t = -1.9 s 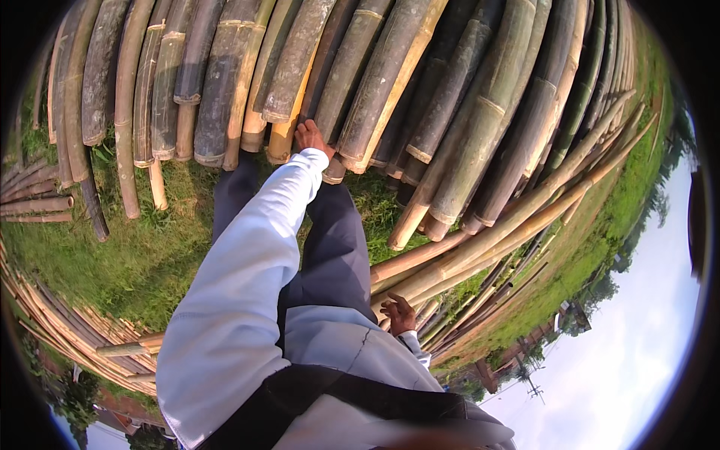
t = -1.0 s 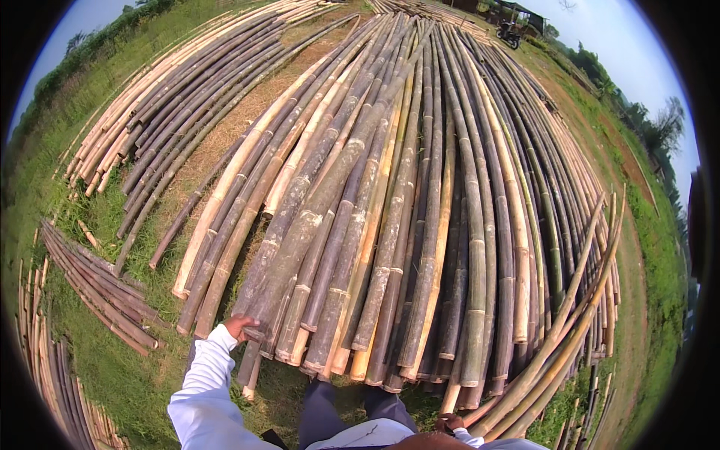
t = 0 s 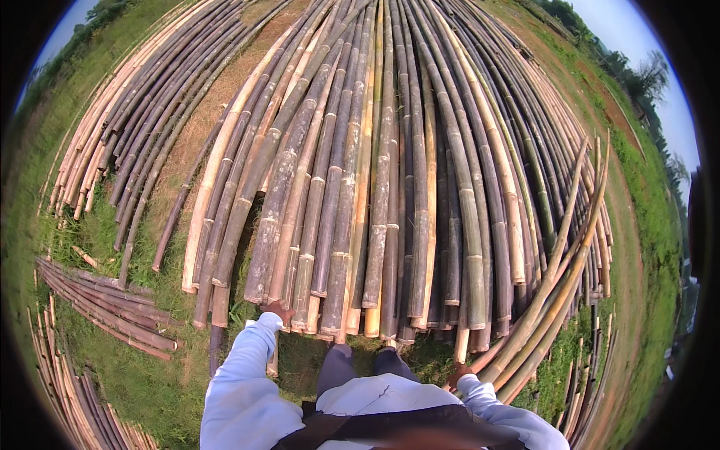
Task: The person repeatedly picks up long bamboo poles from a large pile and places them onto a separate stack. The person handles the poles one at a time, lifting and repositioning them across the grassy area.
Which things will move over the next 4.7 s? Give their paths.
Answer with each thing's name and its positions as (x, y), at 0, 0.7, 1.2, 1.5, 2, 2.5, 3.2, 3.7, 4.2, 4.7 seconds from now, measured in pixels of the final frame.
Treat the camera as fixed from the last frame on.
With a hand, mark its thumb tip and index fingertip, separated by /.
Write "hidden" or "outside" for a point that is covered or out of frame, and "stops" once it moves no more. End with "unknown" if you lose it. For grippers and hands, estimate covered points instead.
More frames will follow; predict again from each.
white-mottled gray bamboo pole: (382, 169) (382, 169) (381, 237) (382, 220) (310, 132) (194, 177) (194, 177) (194, 177) hidden hidden
left hand: (293, 314)/(280, 301) (365, 340)/(351, 326) (377, 303)/(353, 294) (376, 303)/(355, 292) (263, 280)/(236, 258) (263, 289)/(252, 277) (424, 337)/(428, 324) (312, 357)/(301, 355) (345, 341)/(340, 343) (334, 350)/(328, 349)
right hand: (442, 380)/(455, 365) (481, 339)/(484, 340) (431, 409)/(433, 405) (420, 423)/(422, 421) (426, 378)/(422, 376) (435, 373)/(438, 375) (392, 342)/(390, 319) (448, 352)/(446, 347) (430, 373)/(430, 368) (429, 351)/(429, 346)

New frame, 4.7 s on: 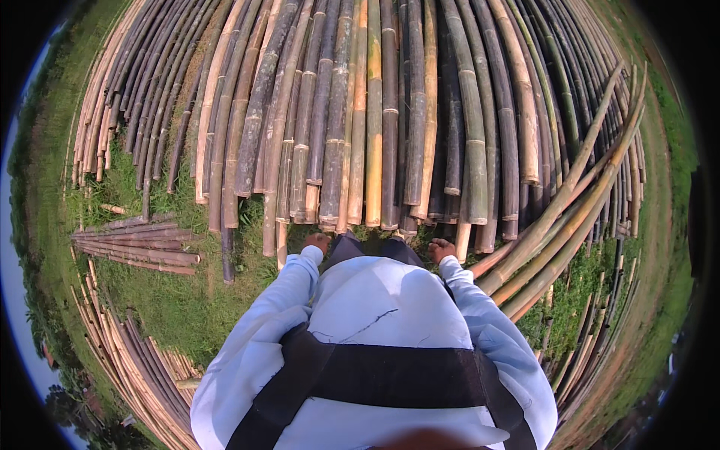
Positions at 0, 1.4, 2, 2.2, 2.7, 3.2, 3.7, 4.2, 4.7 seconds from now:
pale green and tan bamboo pole: (359, 101) (359, 101) (377, 54) (412, 35) (509, 58) (482, 100) (447, 127) (469, 126) (470, 163)
left hand: (329, 238)/(325, 238) (334, 242)/(326, 241) (387, 232)/(377, 229) (438, 232)/(422, 228) (539, 221)/(525, 218) (457, 115)/(453, 130) (460, 193)/(434, 189) (478, 324)/(471, 313) (423, 182)/(419, 184)
right hand: (430, 246)/(431, 240) (364, 238)/(354, 249) (369, 245)/(369, 247) (411, 263)/(417, 254) (542, 255)/(538, 248) (480, 316)/(480, 311) (431, 405)/(448, 394) (463, 170)/(491, 164) (461, 302)/(475, 287)

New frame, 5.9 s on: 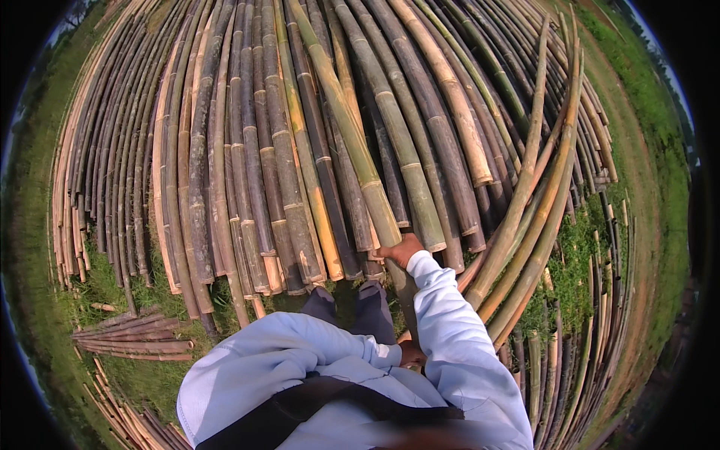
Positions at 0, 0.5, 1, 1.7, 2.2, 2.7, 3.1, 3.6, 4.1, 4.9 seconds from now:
pale green and tan bamboo pole: (371, 191) (366, 156) (449, 284) (526, 336) (593, 325) (602, 300) (614, 277) (620, 296) (568, 235) (568, 235)
left hand: (425, 356)/(431, 348) (345, 177)/(352, 194) (363, 231)/(362, 234) (429, 192)/(418, 194) (487, 220)/(474, 219) (500, 232)/(493, 231) (514, 232)/(503, 232) (406, 191)/(397, 179) (281, 285)/(272, 281) (284, 279)/(284, 285)
right hand: (379, 256)/(404, 244) (434, 398)/(445, 382) (408, 426)/(422, 417) (398, 417)/(409, 411) (390, 421)/(404, 415) (381, 412)/(397, 405) (384, 395)/(395, 391) (445, 348)/(459, 352) (446, 320)/(471, 307) (425, 304)/(423, 299)

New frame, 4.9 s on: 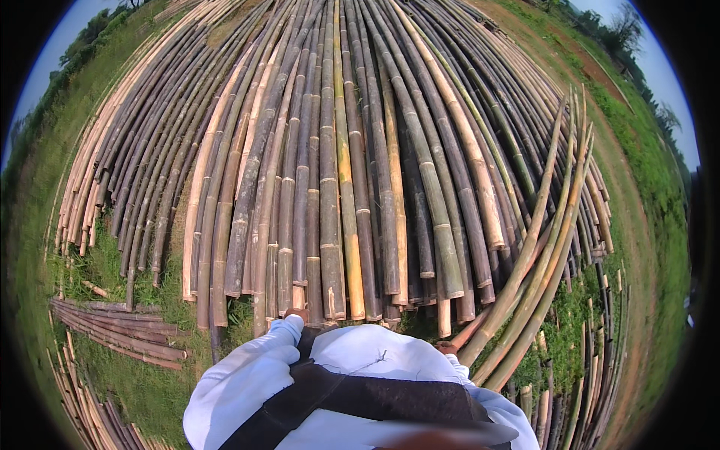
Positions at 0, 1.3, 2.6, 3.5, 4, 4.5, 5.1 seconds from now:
yellow and green bamboo pole: (344, 163) (353, 285) (426, 148) (418, 166) (427, 230) (416, 282) (436, 279)
left hand: (305, 311)/(303, 317) (305, 353)/(303, 353) (467, 269)/(471, 275) (451, 279)/(452, 279) (408, 287)/(410, 288) (419, 235)/(418, 241) (442, 394)/(447, 389)
right hand: (437, 347)/(436, 343) (366, 331)/(362, 325) (507, 279)/(474, 267) (432, 222)/(422, 232) (439, 365)/(447, 342) outside (433, 326)/(447, 314)

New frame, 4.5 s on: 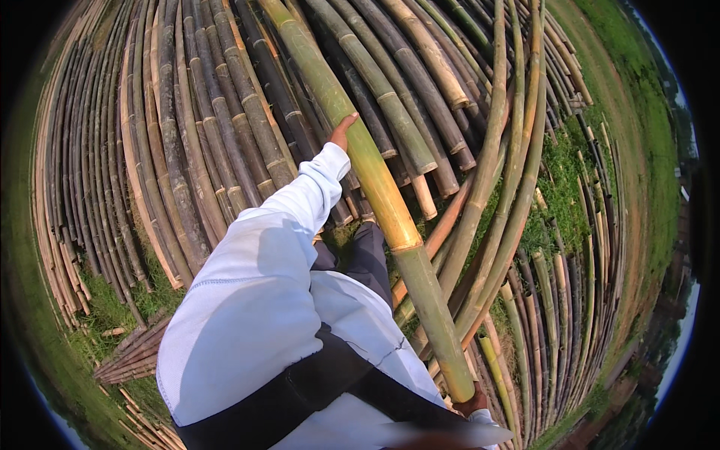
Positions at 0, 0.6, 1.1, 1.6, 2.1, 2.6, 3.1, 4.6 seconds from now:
yellow and green bamboo pole: (371, 169) (394, 158) (385, 153) (372, 147) (363, 118) (350, 118) (372, 128) (505, 118)
left hand: (355, 114)/(359, 121) (446, 291)/(450, 282) (354, 101)/(362, 118) (426, 238)/(423, 236) (394, 255)/(397, 249) (353, 108)/(345, 117) (383, 110)/(378, 115) (524, 122)/(510, 121)
right hand: (449, 405)/(467, 385) (409, 215)/(423, 195) (468, 365)/(484, 345) (451, 193)/(465, 170) (392, 200)/(398, 180) (460, 332)/(462, 329) (451, 370)/(469, 358) (439, 324)/(460, 322)

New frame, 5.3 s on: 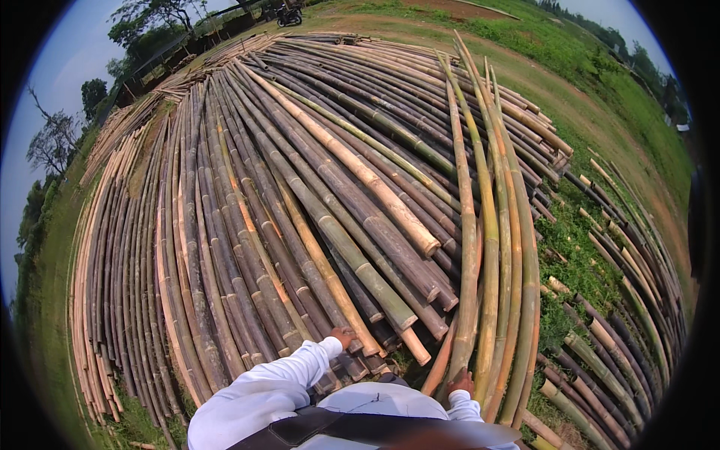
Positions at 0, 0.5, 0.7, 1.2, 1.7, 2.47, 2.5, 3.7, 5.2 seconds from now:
slender orange bamboo pole: (448, 343) (448, 343) (458, 311) (468, 301) (479, 297) (479, 297) (479, 297) (479, 297) hidden
left hand: (357, 337)/(351, 331) (315, 404)/(318, 400) (322, 391)/(325, 384) (322, 385)/(325, 379) (325, 378)/(325, 378) (324, 387)/(328, 383) (325, 386)/(328, 382) (316, 394)/(317, 393) (321, 384)/(331, 391)
right hand: (450, 385)/(467, 368) (431, 383)/(444, 376) (413, 389)/(422, 382) (418, 402)/(425, 398) (413, 402)/(419, 398) (421, 410)/(426, 405) (425, 411)/(430, 406) (409, 372)/(422, 366) (326, 381)/(342, 375)

